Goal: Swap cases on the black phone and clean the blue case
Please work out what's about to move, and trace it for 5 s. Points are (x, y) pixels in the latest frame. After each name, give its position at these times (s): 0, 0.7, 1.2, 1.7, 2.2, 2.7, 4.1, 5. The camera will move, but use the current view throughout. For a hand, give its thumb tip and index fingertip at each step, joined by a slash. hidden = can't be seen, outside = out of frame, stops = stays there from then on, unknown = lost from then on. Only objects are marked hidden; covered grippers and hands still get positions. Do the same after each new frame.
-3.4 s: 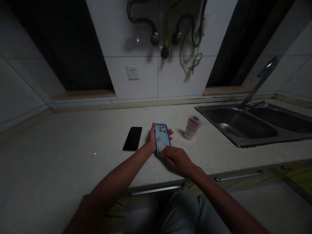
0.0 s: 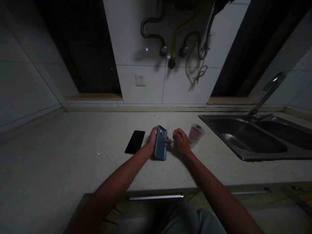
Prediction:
small white cleaning wipe: (174, 141) hidden hidden (170, 131) (159, 137) (165, 140) (168, 138) (165, 139)
left hand: (158, 127)/(166, 133) (164, 132)/(166, 132) (164, 136)/(165, 134) (159, 129)/(167, 134) (155, 130)/(166, 132) (158, 130)/(168, 133) stops
right hand: (175, 134)/(173, 136) (166, 135)/(165, 137) unknown

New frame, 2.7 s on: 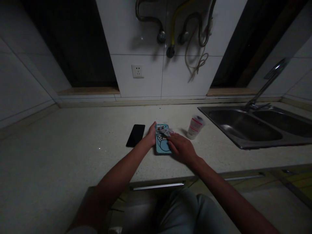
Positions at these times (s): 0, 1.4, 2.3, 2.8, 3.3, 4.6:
blue cartoon phone case: (163, 139) (167, 140) (166, 140) (165, 138) (169, 138) (172, 137)
phone with black screen and white back: (136, 135) (136, 135) (136, 135) (136, 135) (136, 135) (143, 134)
small white cleaning wipe: (165, 132) (168, 130) (166, 132) (163, 129) (167, 124) (168, 132)
left hand: (158, 123)/(169, 126) (160, 124)/(170, 126) (159, 123)/(170, 125) (157, 120)/(165, 126) (166, 122)/(161, 119) (151, 129)/(148, 127)
right hand: (168, 144)/(164, 139) (169, 140)/(167, 133) (166, 134)/(170, 143) (164, 127)/(164, 126) (165, 126)/(162, 130) (168, 124)/(166, 126)

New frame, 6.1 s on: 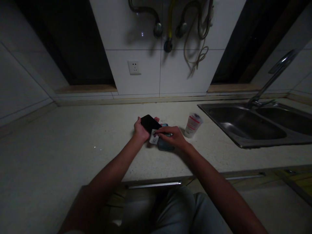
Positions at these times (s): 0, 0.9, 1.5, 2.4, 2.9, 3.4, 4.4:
phone with black screen and white back: (151, 125) (163, 140) (153, 126) (163, 138) (154, 129) stops
small white cleaning wipe: (154, 137) (158, 124) (152, 133) (155, 124) (149, 135) (150, 135) (154, 134)
left hand: (140, 117)/(151, 115) (156, 120)/(167, 122) (144, 117)/(154, 117) (152, 118)/(165, 122) (144, 118)/(155, 118) (142, 119)/(155, 120) (142, 116)/(155, 117)
right hand: (159, 135)/(154, 133) (161, 129)/(156, 123) (155, 139)/(152, 139) (156, 135)/(152, 124) (154, 143)/(149, 142) unknown

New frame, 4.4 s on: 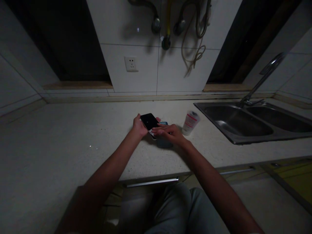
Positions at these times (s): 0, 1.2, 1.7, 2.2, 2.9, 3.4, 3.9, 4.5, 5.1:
phone with black screen and white back: (152, 125) (149, 122) (153, 129) (157, 135) (159, 137) (156, 132) (157, 135) (154, 130) (156, 132)
small white cleaning wipe: (152, 132) (150, 129) (162, 120) (164, 119) (159, 116) (155, 126) (155, 118) (152, 132) (156, 119)
left hand: (140, 114)/(153, 115) (137, 114)/(149, 113) (150, 117)/(157, 119) (163, 119)/(164, 126) (157, 119)/(164, 119) (150, 117)/(163, 117) (153, 118)/(163, 117) (146, 116)/(157, 116) (149, 117)/(159, 115)
right hand: (158, 133)/(153, 137) (156, 136)/(150, 133) (165, 118)/(162, 118) (168, 118)/(167, 119) (159, 124)/(156, 118) (159, 128)/(155, 131) (154, 132)/(153, 119) (156, 137)/(152, 141) (154, 136)/(152, 121)

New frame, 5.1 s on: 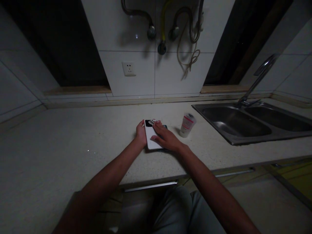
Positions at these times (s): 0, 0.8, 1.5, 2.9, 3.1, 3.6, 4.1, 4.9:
phone with black screen and white back: (154, 135) (149, 130) (154, 134) (155, 139) (155, 139) (156, 139) (157, 139) (151, 129)
small white cleaning wipe: (153, 122) (152, 141) (153, 123) hidden hidden hidden (158, 122) hidden
left hand: (146, 120)/(156, 118) (140, 118)/(151, 116) (147, 120)/(157, 119) (152, 117)/(155, 123) (153, 118)/(157, 122) (151, 118)/(161, 119) (157, 121)/(162, 125) (141, 116)/(153, 116)
right hand: (151, 139)/(149, 125) (156, 139)/(155, 149) (154, 134)/(151, 123) (154, 138)/(146, 126) (152, 137)/(145, 128) (155, 129)/(149, 124) (162, 122)/(159, 122) (159, 125)/(158, 125)

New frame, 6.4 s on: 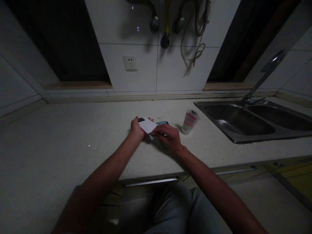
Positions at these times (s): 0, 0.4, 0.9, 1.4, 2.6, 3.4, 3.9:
phone with black screen and white back: (147, 125) (147, 126) (147, 126) (147, 126) (148, 134) (151, 135) (150, 132)
small white cleaning wipe: (152, 136) (153, 136) (155, 133) (159, 130) (175, 122) hidden hidden
left hand: (138, 117)/(143, 116) (138, 118)/(144, 117) (138, 119)/(142, 118) (138, 119)/(142, 118) (155, 118)/(152, 120) (161, 122)/(154, 122) (154, 121)/(149, 116)
right hand: (154, 134)/(153, 133) (154, 134)/(153, 132) (156, 131)/(155, 131) (160, 128)/(158, 129) (167, 130)/(168, 127) (165, 126)/(165, 128) (162, 129)/(164, 124)

